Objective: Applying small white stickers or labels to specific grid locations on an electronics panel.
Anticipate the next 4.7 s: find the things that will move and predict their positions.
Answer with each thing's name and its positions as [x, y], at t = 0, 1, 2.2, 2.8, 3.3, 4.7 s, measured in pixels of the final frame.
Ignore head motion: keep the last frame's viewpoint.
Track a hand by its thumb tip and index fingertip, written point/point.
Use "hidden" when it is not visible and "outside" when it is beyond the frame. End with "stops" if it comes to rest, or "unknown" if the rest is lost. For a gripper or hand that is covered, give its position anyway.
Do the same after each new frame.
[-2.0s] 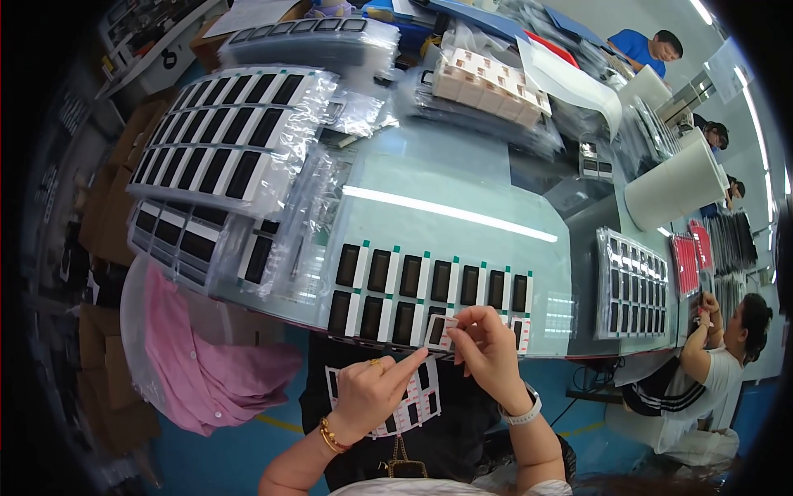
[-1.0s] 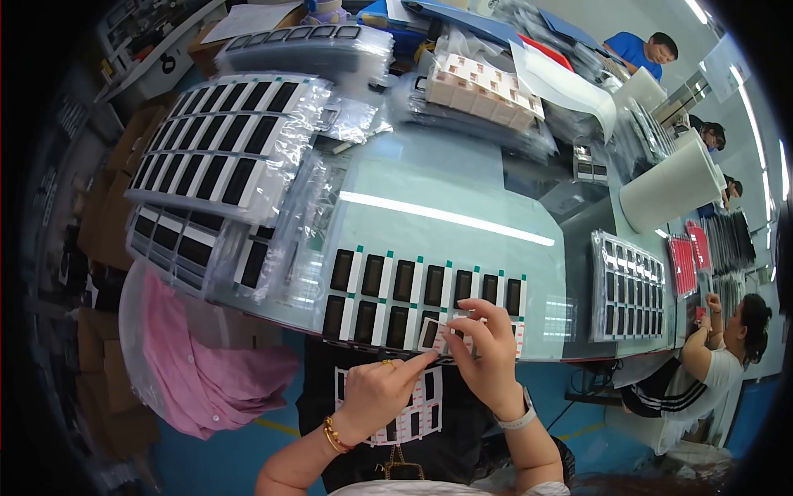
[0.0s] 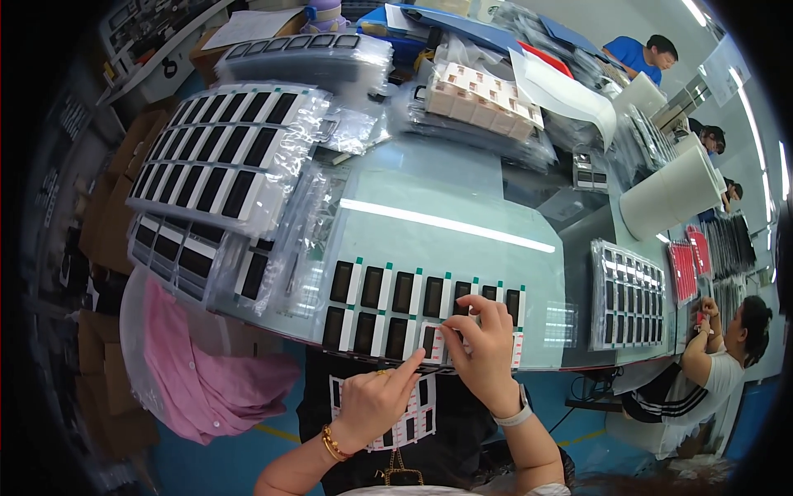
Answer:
white sticker backing sheet: [394, 410] [406, 422] [384, 425] [380, 430] [381, 411] [386, 404]
left hand: [415, 377]/[421, 350] [409, 390]/[408, 363] [358, 390]/[363, 391] [383, 393]/[377, 391] [381, 382]/[385, 371] [377, 377]/[388, 358]
right hand: [449, 329]/[452, 320] [454, 379]/[434, 363] [410, 422]/[410, 415] [429, 344]/[430, 341] [420, 338]/[421, 335] [419, 338]/[420, 333]

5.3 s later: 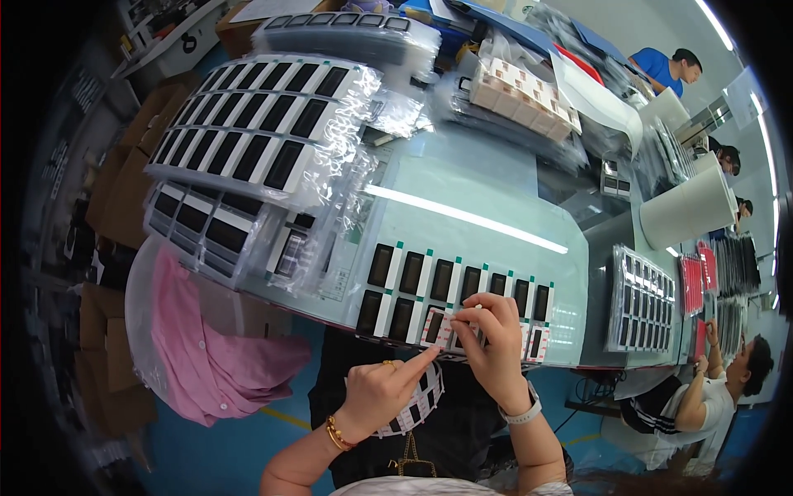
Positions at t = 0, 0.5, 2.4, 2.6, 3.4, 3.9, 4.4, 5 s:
white sticker backing sheet: [411, 397] [412, 399] [388, 411] [385, 407] [380, 398] [381, 395] [380, 407] [381, 407]
white frame sticker with red print: hidden hidden [414, 389] [417, 329] [411, 324] [410, 323] stops
left hand: [419, 368]/[436, 346] [422, 369]/[436, 347] [386, 368]/[387, 374] [387, 368]/[381, 372] [385, 360]/[389, 345] [383, 359]/[393, 338] [398, 360]/[408, 343] [397, 359]/[406, 341]
right hand: [458, 324]/[461, 317] [458, 317]/[462, 306] [431, 380]/[431, 373] [438, 322]/[436, 318] [432, 313]/[430, 311] [431, 313]/[429, 311] [431, 311]/[433, 305] [442, 303]/[438, 294]

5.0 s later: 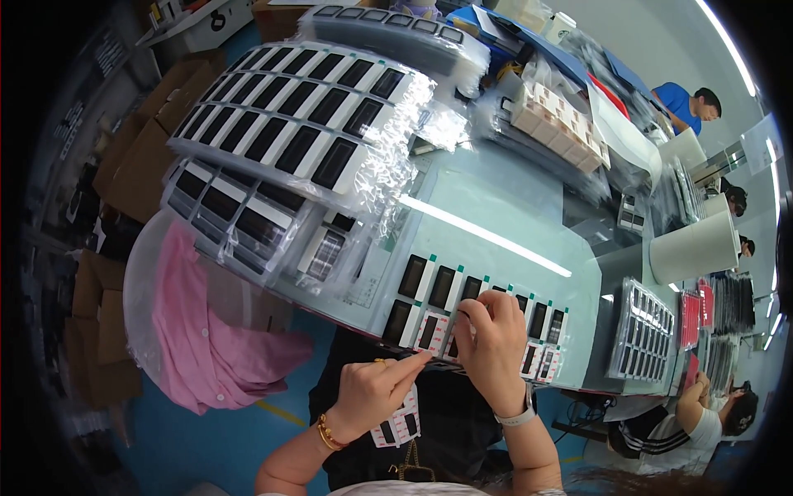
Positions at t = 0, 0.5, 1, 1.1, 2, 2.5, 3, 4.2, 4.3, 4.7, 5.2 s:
white sticker backing sheet: [396, 415] [388, 416] [410, 432] [412, 426] [396, 406] [373, 395] [371, 392] [377, 397] stops
white frame sticker with red print: hidden hidden hidden hidden [418, 395] [407, 327] stops
left hand: [416, 369]/[428, 352] [416, 358]/[424, 319] [422, 390]/[428, 358] [421, 396]/[420, 361] [381, 367]/[377, 369] [378, 361]/[378, 354] [376, 358]/[381, 350] [384, 362]/[404, 345] [385, 362]/[403, 344] [387, 360]/[393, 327] [386, 361]/[392, 327]
right hand: [467, 319]/[466, 310] [466, 342]/[439, 312] [433, 408]/[424, 373] [435, 404]/[430, 373] [432, 381]/[435, 377] [428, 320]/[428, 317] [427, 318]/[427, 317] [426, 319]/[429, 311] [425, 319]/[429, 311] [424, 317]/[427, 309] [436, 334]/[412, 305]

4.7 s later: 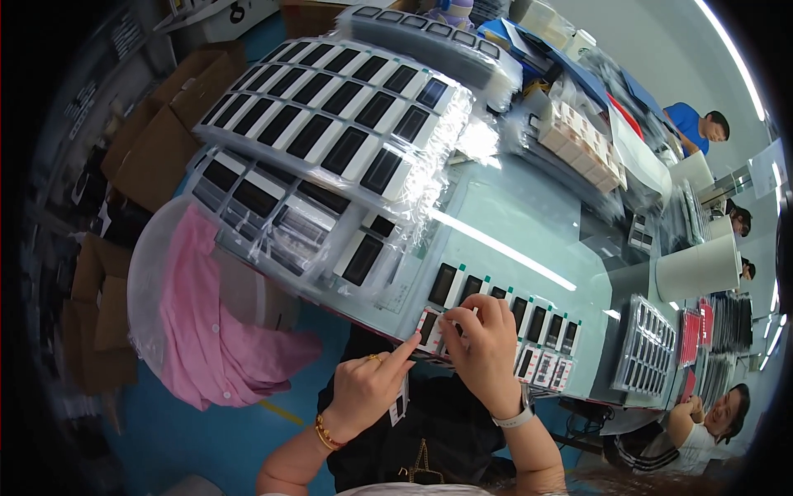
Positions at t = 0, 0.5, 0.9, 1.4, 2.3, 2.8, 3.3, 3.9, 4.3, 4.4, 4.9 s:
white sticker backing sheet: [399, 399] [399, 401] [398, 417] [468, 452] [526, 434] [516, 441] [534, 400] [537, 394] stops
left hand: [408, 365]/[417, 333] [406, 366]/[416, 333] [407, 389]/[417, 365] [481, 434]/[496, 413] [520, 436]/[524, 431] [531, 414]/[542, 402] [538, 387]/[551, 368] [531, 382]/[548, 359] [528, 378]/[549, 353] stops
right hand: [447, 325]/[451, 317] [457, 342]/[438, 313] [469, 380]/[463, 363] [535, 420]/[530, 406] [534, 432]/[538, 428] [591, 343]/[589, 341] [575, 333]/[571, 332] stops

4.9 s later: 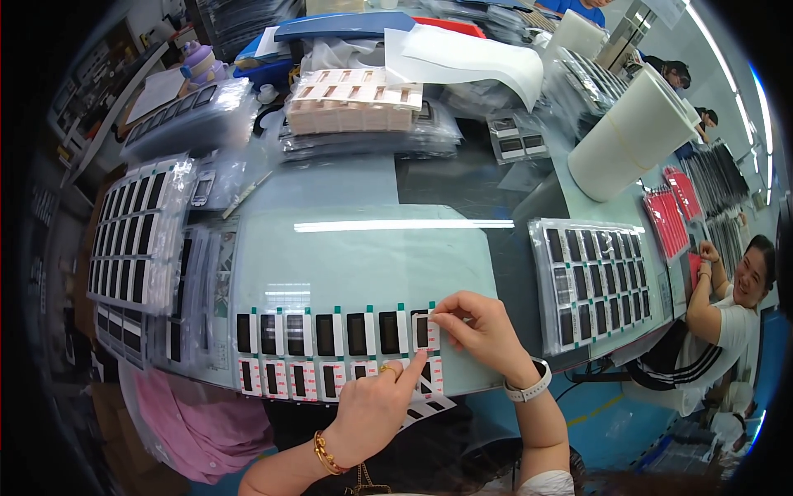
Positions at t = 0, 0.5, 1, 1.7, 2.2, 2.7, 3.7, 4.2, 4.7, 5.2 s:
white sticker backing sheet: [424, 407] [426, 403] [426, 404] [381, 418] [388, 434] [376, 442] [352, 436] [362, 443] [366, 436] [368, 434]
white frame sticker with red print: [425, 331] [425, 332] [424, 331] [408, 338] stops
white frame sticker with red print: hidden hidden hidden hidden hidden hidden [403, 394] [395, 333] stops
left hand: [396, 388]/[419, 352] [402, 390]/[428, 352] [406, 387]/[427, 353] [368, 380]/[380, 347] [372, 403]/[383, 404] [370, 423]/[380, 421] [360, 389]/[359, 388] [387, 394]/[386, 387] [384, 389]/[387, 363] [382, 388]/[387, 357]
right hand: [436, 318]/[437, 316] [438, 322]/[441, 315] [441, 317]/[439, 307] [417, 405]/[413, 392] [433, 388]/[399, 367] [402, 417]/[399, 422] [434, 374]/[433, 371] [418, 312]/[414, 312] stops

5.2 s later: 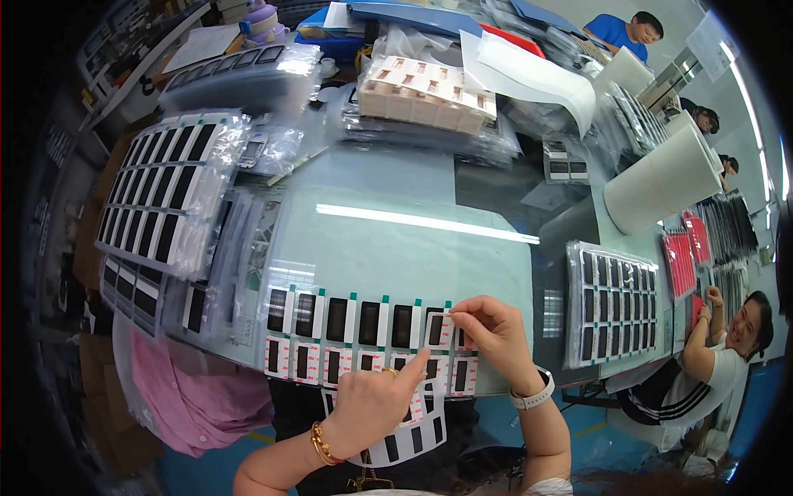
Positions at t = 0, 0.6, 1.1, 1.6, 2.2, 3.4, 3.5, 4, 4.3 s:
white sticker backing sheet: [394, 427] [397, 421] [395, 421] [396, 422] [391, 437] [373, 435] [368, 431] stops
white frame sticker with red print: hidden hidden hidden hidden hidden [432, 356] [411, 327] stops
left hand: [415, 381]/[424, 352] [423, 379]/[435, 350] [425, 379]/[436, 349] [427, 380]/[436, 349] [421, 393]/[425, 368] [374, 377]/[375, 380] [391, 382]/[384, 382] [395, 377]/[395, 355] [394, 376]/[395, 355]
right hand: [456, 315]/[452, 314] [456, 320]/[457, 312] [455, 315]/[455, 308] [478, 326]/[462, 304] [472, 370]/[451, 352] [447, 345]/[447, 341] [438, 311]/[439, 306] [429, 312]/[431, 309] [428, 312]/[431, 309]

